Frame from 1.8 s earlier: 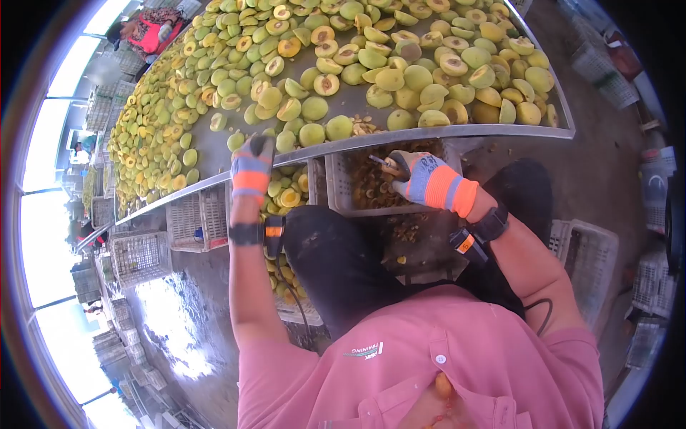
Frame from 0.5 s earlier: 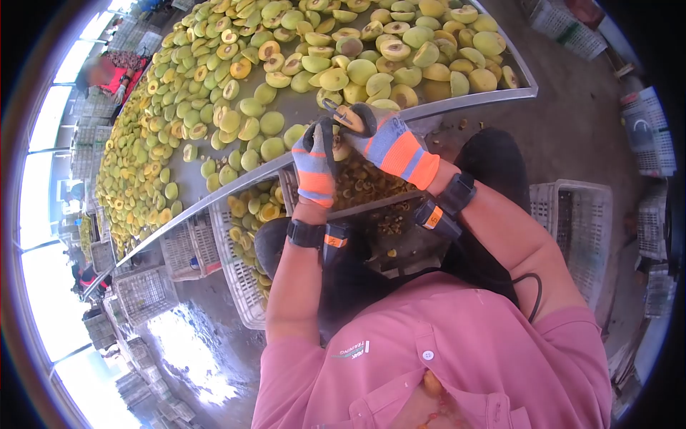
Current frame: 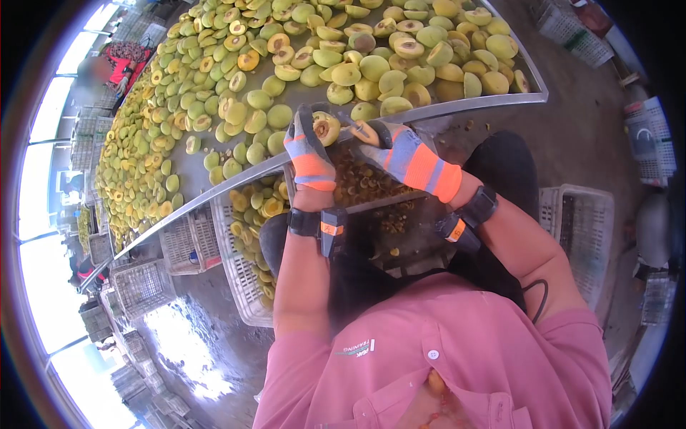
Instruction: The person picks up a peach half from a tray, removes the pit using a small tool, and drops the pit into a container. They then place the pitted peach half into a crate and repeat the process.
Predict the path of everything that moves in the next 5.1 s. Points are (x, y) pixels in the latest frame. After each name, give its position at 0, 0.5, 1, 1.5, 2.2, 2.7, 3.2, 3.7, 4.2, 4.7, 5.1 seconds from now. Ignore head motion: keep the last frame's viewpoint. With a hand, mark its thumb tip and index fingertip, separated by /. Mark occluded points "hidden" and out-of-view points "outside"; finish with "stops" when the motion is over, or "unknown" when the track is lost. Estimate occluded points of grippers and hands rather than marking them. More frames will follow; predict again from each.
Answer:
small pitting tool with wooden handle: (361, 132) (364, 134) (369, 140) (369, 145) (374, 158) (364, 163) (364, 160) (376, 146) (394, 108) (379, 110) (369, 130)
yellow-green peach half: (325, 129) (348, 127) (344, 127) (352, 140) (362, 142) (300, 146) hidden hidden hidden hidden hidden
yellow-green peach half: (345, 74) (345, 74) (345, 74) (345, 74) (345, 74) (345, 74) (345, 74) (350, 72) (363, 115) (343, 127) (348, 123)
left hand: (300, 115)/(312, 107) (339, 111)/(351, 105) (349, 118)/(351, 110) (359, 115)/(370, 122) (358, 118)/(373, 128) (265, 136)/(295, 130) (240, 204)/(231, 199) (363, 82)/(338, 63) (371, 135)/(354, 105) (334, 120)/(342, 104) (337, 113)/(347, 99)
right hand: (355, 151)/(360, 138) (360, 155)/(360, 145) (364, 160)/(362, 152) (375, 168)/(382, 161) (380, 173)/(378, 190) (370, 184)/(375, 178) (368, 180)/(373, 178) (378, 162)/(380, 155) (380, 117)/(384, 136) (371, 130)/(383, 127) (367, 151)/(367, 142)

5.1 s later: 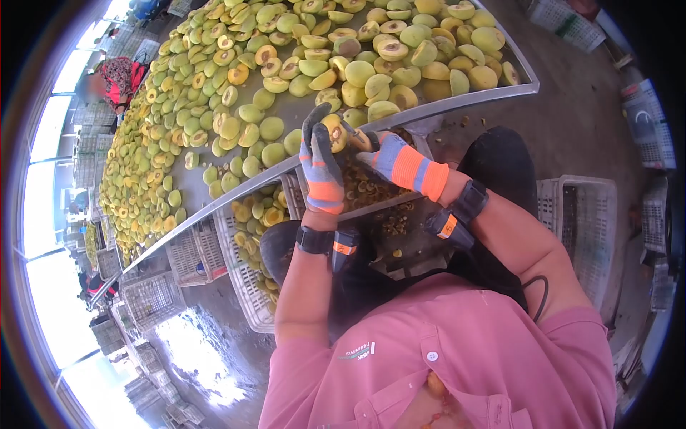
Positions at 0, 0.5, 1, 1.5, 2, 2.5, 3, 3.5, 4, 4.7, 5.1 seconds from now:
small pitting tool with wooden handle: (357, 137) (356, 146) (352, 158) (355, 157) (360, 149) (363, 161) (366, 168) (372, 189) (369, 191) (369, 163) (369, 149)
yellow-green peach half: (333, 133) (334, 140) (335, 153) (343, 148) (347, 139) (352, 144) (301, 163) hidden hidden hidden hidden
peach half with brownish skin: (347, 47) (347, 47) (347, 47) (347, 47) (347, 47) (347, 47) (347, 47) (347, 47) (347, 47) (347, 47) (321, 50)
left hand: (319, 125)/(329, 109) (321, 133)/(330, 117) (321, 133)/(327, 129) (331, 132)/(342, 132) (340, 118)/(353, 118) (341, 127)/(355, 126) (279, 150)/(298, 152) (268, 277)/(259, 269) (276, 272)/(273, 267) (346, 42)/(327, 35) (312, 31)/(331, 35)
right hand: (356, 159)/(357, 149) (357, 166)/(356, 155) (352, 176)/(352, 170) (353, 178)/(356, 173) (359, 170)/(365, 177) (370, 180)/(360, 186) (368, 187)/(374, 184) (380, 201)/(385, 190) (379, 202)/(384, 191) (382, 169)/(387, 165) (382, 161)/(384, 155)

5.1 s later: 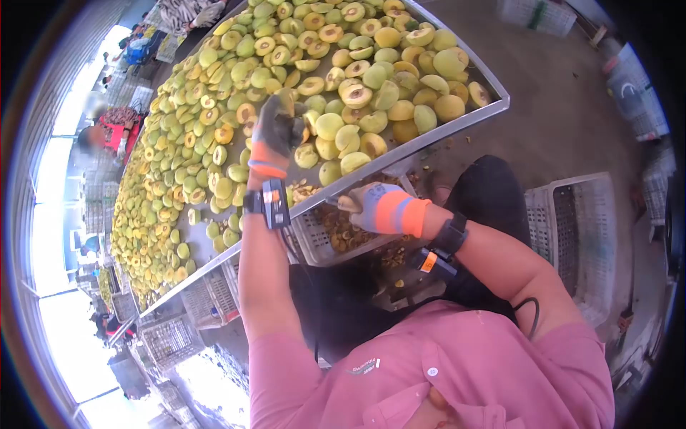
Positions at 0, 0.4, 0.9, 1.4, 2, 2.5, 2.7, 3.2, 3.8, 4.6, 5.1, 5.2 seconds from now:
small pitting tool with wooden handle: (344, 203) (337, 187) (340, 191) (341, 206) (343, 223) (331, 228) (351, 214) (300, 242) (337, 234) (359, 143) (344, 161) (337, 170)
peach half with brownish skin: (287, 112) (293, 182) (325, 189) (327, 196) (330, 206) (313, 204) (292, 208) hidden hidden hidden hidden hidden
green peach half: (329, 125) (329, 125) (329, 125) (329, 125) (329, 125) (329, 125) (329, 125) (329, 125) (329, 125) (332, 121) (300, 155) (297, 168)
left hand: (272, 101)/(292, 100) (310, 188)/(293, 173) (304, 182)/(313, 174) (315, 184)/(325, 183) (331, 208)/(340, 205) (287, 198)/(307, 192) (260, 202)/(283, 197) (247, 269)/(244, 259) (241, 303)/(235, 301) (333, 132)/(333, 108) (288, 161)/(293, 142) (277, 171)/(291, 147)
right hand: (356, 213)/(360, 206) (333, 207)/(339, 197) (338, 210)/(347, 199) (347, 224)/(355, 218) (351, 242)/(362, 244) (345, 238)/(341, 250) (360, 229)/(365, 222) (296, 263)/(292, 253) (348, 244)/(348, 231) (350, 161)/(350, 156) (340, 180)/(345, 171) (333, 191)/(339, 182)

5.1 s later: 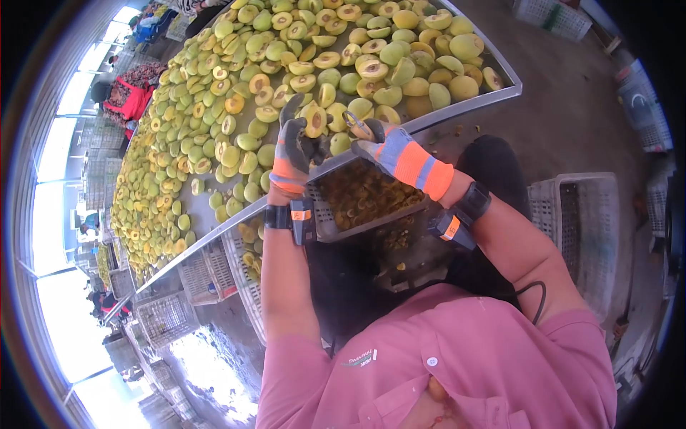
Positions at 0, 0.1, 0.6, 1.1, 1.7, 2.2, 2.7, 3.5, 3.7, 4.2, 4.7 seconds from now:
small pitting tool with wooden handle: (359, 128) (351, 135) (350, 146) (351, 161) (352, 167) (350, 168) (355, 165) (357, 166) (354, 166) (354, 170) (350, 189)
green peach half: (314, 120) (311, 130) (325, 142) (334, 158) (335, 161) (321, 159) (330, 156) (343, 168) (342, 170) hidden hidden
left hand: (302, 123)/(308, 106) (292, 130)/(307, 110) (333, 143)/(328, 127) (319, 146)/(325, 139) (321, 144)/(332, 144) (329, 148)/(330, 142) (335, 148)/(332, 140) (340, 151)/(346, 149) (336, 143)/(345, 147) (334, 158)/(332, 149) (340, 162)/(348, 161)
right hand: (354, 145)/(359, 138) (346, 155)/(352, 148) (346, 165)/(361, 159) (352, 177)/(362, 166) (351, 182)/(359, 171) (352, 184)/(350, 174) (354, 184)/(359, 174) (365, 183)/(373, 175) (361, 185)/(368, 175) (348, 187)/(344, 173) (356, 195)/(345, 206)

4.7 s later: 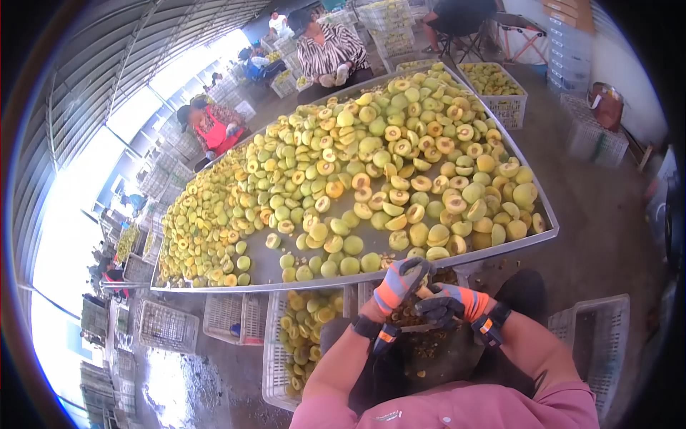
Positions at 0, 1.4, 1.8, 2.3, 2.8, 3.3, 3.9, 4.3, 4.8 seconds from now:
small pitting tool with wooden handle: (423, 291) (499, 224) (477, 233) (448, 249) (424, 250) (423, 256) (418, 259) (421, 250) (416, 258)
yellow-green peach half: hidden hidden (412, 230) (433, 260) (409, 262) (405, 263) stops
left hand: (427, 270)/(431, 270) (461, 241)/(460, 218) (413, 237)/(407, 218) (431, 274)/(428, 243) (402, 254)/(407, 244) (380, 250)/(407, 245) (389, 259)/(400, 249) (404, 267)/(409, 253) (394, 255)/(404, 246)
right hand: (427, 296)/(415, 303) (487, 233)/(485, 228) (468, 242)/(465, 240) (440, 261)/(433, 257) (412, 265)/(414, 257) (415, 269)/(414, 272) (407, 266)/(406, 273) (413, 265)/(415, 258) (410, 276)/(421, 274)

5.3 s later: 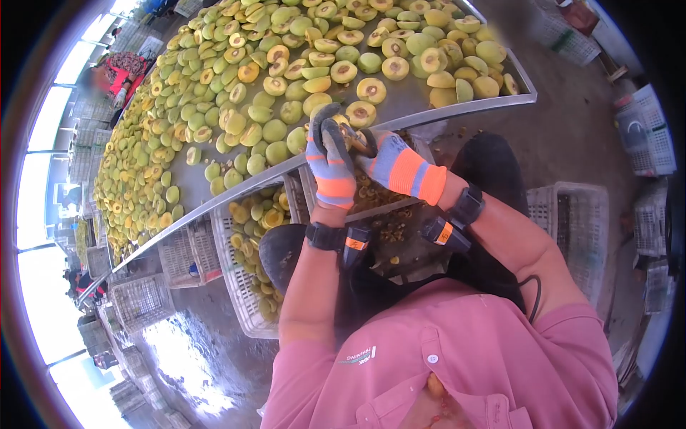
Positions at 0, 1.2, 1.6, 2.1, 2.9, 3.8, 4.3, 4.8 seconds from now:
small pitting tool with wooden handle: (357, 140) (380, 151) (386, 163) (369, 170) (371, 184) (368, 137) (371, 135) (371, 123)
yellow-green peach half: (342, 133) (369, 142) (378, 154) (332, 171) hidden hidden hidden hidden
yellow-green peach half: hidden (328, 114) (328, 114) (328, 114) (328, 114) (327, 126) (356, 134) (349, 125)
left hand: (331, 122)/(336, 108) (365, 127)/(371, 121) (378, 135)/(388, 142) (325, 156)/(328, 146) (242, 235)/(235, 230) (321, 118)/(326, 107) (349, 120)/(358, 110) (339, 115)/(347, 102)
right hand: (350, 161)/(364, 156) (379, 167)/(385, 176) (391, 188)/(394, 175) (372, 191)/(381, 199) (377, 196)/(383, 185) (367, 157)/(374, 153) (372, 155)/(382, 152) (365, 143)/(373, 141)

